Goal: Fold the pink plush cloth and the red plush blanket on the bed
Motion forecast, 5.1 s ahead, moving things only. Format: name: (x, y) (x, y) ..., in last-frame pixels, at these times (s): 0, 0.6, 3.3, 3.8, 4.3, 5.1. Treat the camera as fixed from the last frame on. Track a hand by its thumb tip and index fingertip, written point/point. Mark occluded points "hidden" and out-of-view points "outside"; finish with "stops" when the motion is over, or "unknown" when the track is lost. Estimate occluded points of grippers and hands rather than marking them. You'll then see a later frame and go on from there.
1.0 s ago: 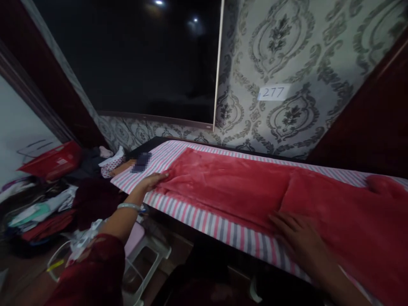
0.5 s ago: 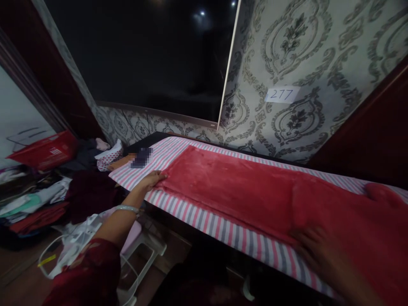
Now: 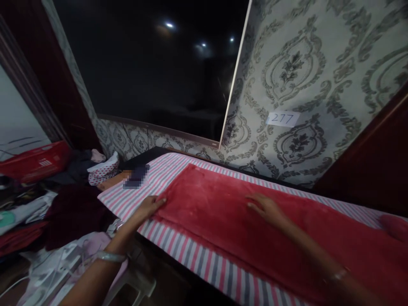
red plush blanket: (258, 222) (221, 205) (307, 234) (315, 230) (369, 246) (304, 231)
right hand: (247, 203)/(243, 198) (206, 176)/(207, 175) outside outside unknown

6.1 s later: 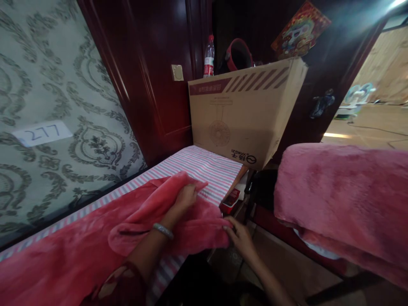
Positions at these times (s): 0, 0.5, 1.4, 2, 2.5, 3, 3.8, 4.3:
red plush blanket: (121, 234) (116, 237) (62, 287) (63, 303) (99, 261) (158, 178) (170, 204) (168, 207)
left hand: (200, 190)/(200, 195) (198, 193)/(206, 196) (122, 245)/(129, 235) (95, 223)/(99, 217) unknown
right hand: (223, 224)/(220, 224) (207, 191)/(204, 189) (206, 170)/(209, 166) (202, 160)/(205, 155) (201, 146)/(206, 142) (238, 106)/(239, 108) (235, 162)/(238, 164) (237, 162)/(240, 164)

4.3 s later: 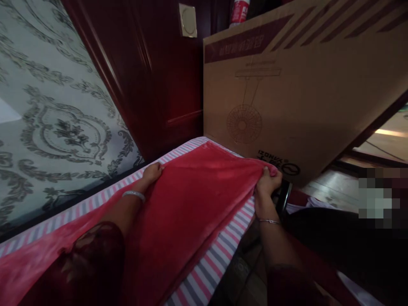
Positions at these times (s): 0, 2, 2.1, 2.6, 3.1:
red plush blanket: (163, 225) (127, 252) (123, 260) (118, 244) (132, 230)
left hand: (162, 167)/(161, 170) (91, 207)/(92, 208) (120, 210)/(123, 202) (186, 247)/(193, 239) (183, 259)/(198, 238)

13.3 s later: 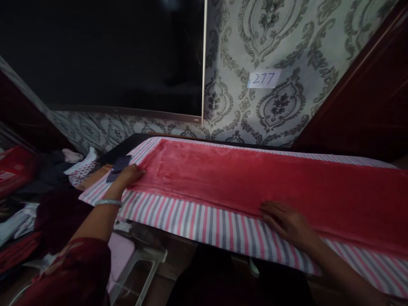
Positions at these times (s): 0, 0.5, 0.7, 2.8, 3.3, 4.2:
red plush blanket: (271, 185) (263, 182) (256, 177) (269, 183) stops
right hand: (266, 214)/(257, 205) (224, 193)/(220, 179) (219, 190)/(215, 177) (259, 170)/(257, 162) (285, 169)/(281, 165) (284, 161)/(285, 154)

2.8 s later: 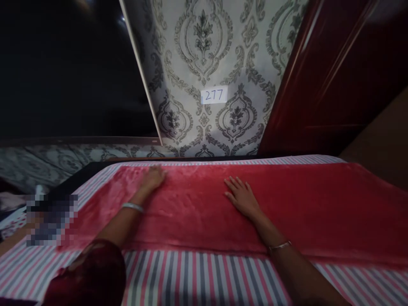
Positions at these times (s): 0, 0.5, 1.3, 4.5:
red plush blanket: (233, 208) (233, 208) (233, 208) (221, 202)
left hand: (177, 174)/(175, 169) (251, 204)/(244, 187) (232, 182)/(231, 171) (81, 226)/(73, 232)
right hand: (227, 190)/(225, 180) (252, 184)/(249, 179) (250, 176)/(250, 167) unknown

